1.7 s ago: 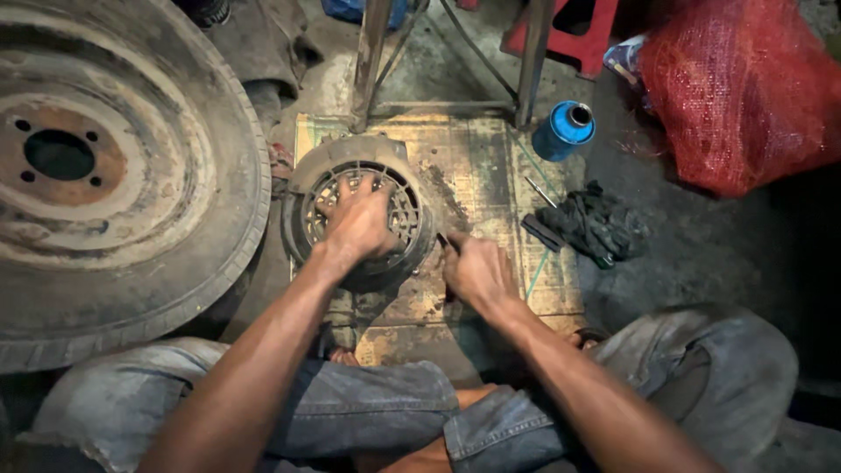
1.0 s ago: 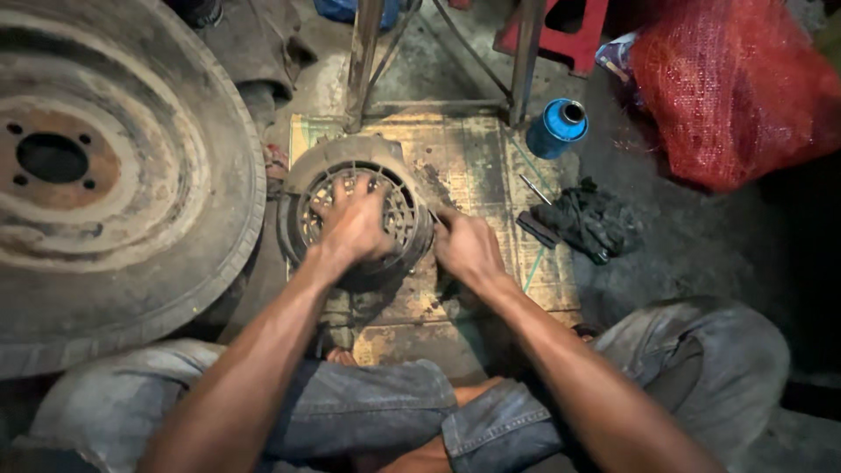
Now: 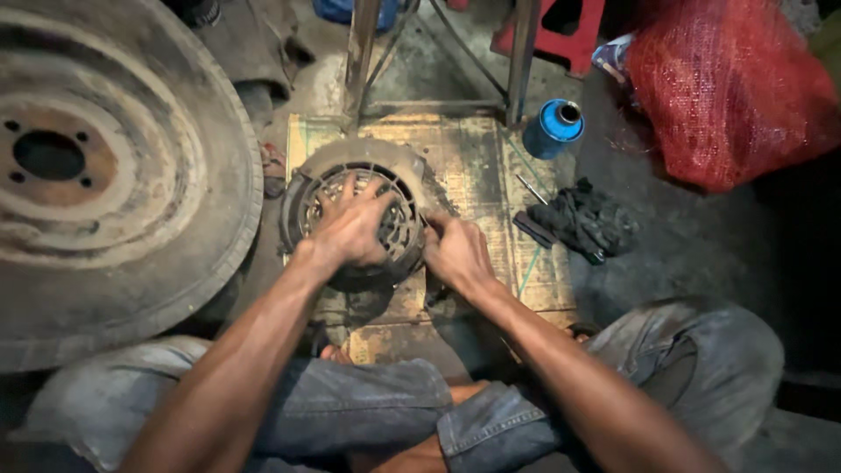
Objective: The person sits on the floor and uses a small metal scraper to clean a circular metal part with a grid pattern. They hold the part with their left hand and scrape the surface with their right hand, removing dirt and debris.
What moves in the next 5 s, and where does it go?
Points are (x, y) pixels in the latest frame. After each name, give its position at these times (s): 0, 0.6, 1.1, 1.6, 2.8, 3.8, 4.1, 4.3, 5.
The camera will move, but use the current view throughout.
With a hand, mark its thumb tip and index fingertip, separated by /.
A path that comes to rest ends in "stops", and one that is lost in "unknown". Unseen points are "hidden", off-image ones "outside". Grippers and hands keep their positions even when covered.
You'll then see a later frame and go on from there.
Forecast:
small metal scraper: (427, 223) (428, 230) (435, 245) (435, 228) (433, 232) (427, 238) (432, 239) (429, 225) (421, 220)
left hand: (376, 257)/(392, 194) (375, 261)/(391, 198) (377, 260)/(394, 197) (376, 263)/(391, 200) (376, 260)/(393, 197) (353, 257)/(393, 198) (390, 240)/(356, 173) (391, 248)/(357, 190) (389, 251)/(354, 179)
right hand: (428, 229)/(429, 218) (432, 243)/(425, 228) (429, 246)/(430, 234) (431, 233)/(434, 223) (440, 253)/(435, 231) (427, 246)/(428, 227) (431, 240)/(434, 226) (432, 232)/(427, 218) (423, 231)/(417, 219)

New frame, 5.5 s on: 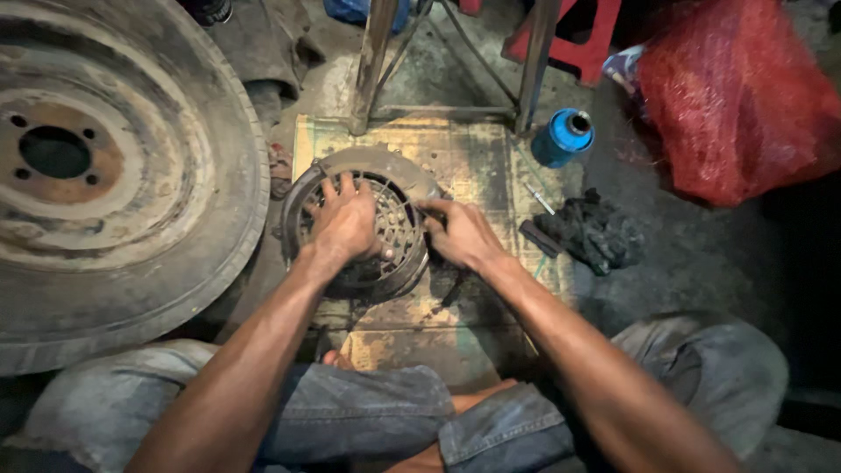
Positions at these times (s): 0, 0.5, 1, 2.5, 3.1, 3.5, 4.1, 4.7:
small metal scraper: (423, 212) (428, 220) (435, 237) (429, 259) (437, 245) (436, 247) (431, 266) (430, 217)
right hand: (431, 221)/(423, 200) (433, 224)/(421, 208) (441, 243)/(436, 230) (438, 262)/(431, 245) (441, 265)/(436, 230) (444, 270)/(431, 231) (441, 276)/(431, 252) (428, 234)/(427, 206)

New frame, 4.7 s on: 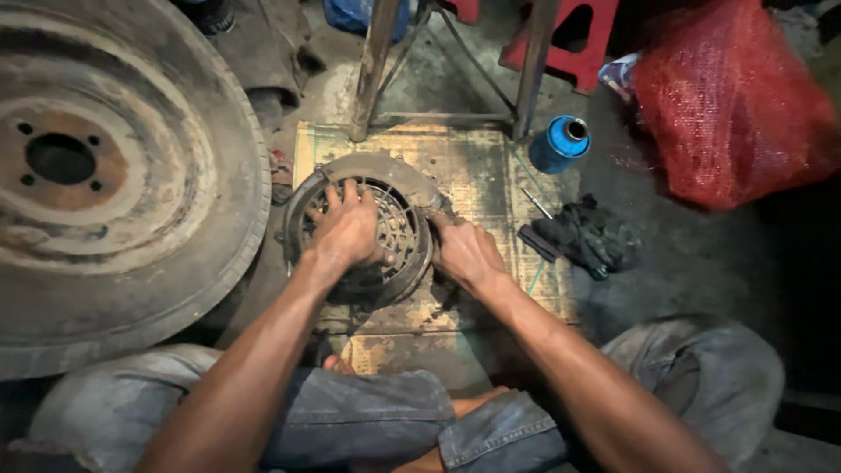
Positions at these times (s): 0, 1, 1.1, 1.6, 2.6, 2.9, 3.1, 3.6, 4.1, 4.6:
small metal scraper: (431, 223) (437, 228) (432, 215) (431, 213) (427, 221) (429, 210) (428, 215) (425, 208) (423, 208) (427, 214)
right hand: (429, 240)/(428, 213) (440, 237)/(431, 213) (434, 225)/(423, 205) (430, 222)/(426, 208) (423, 217)/(422, 210) (430, 213)/(430, 203) (426, 213)/(423, 203) (426, 210)/(425, 201) (424, 210)/(423, 200) (423, 216)/(422, 210)

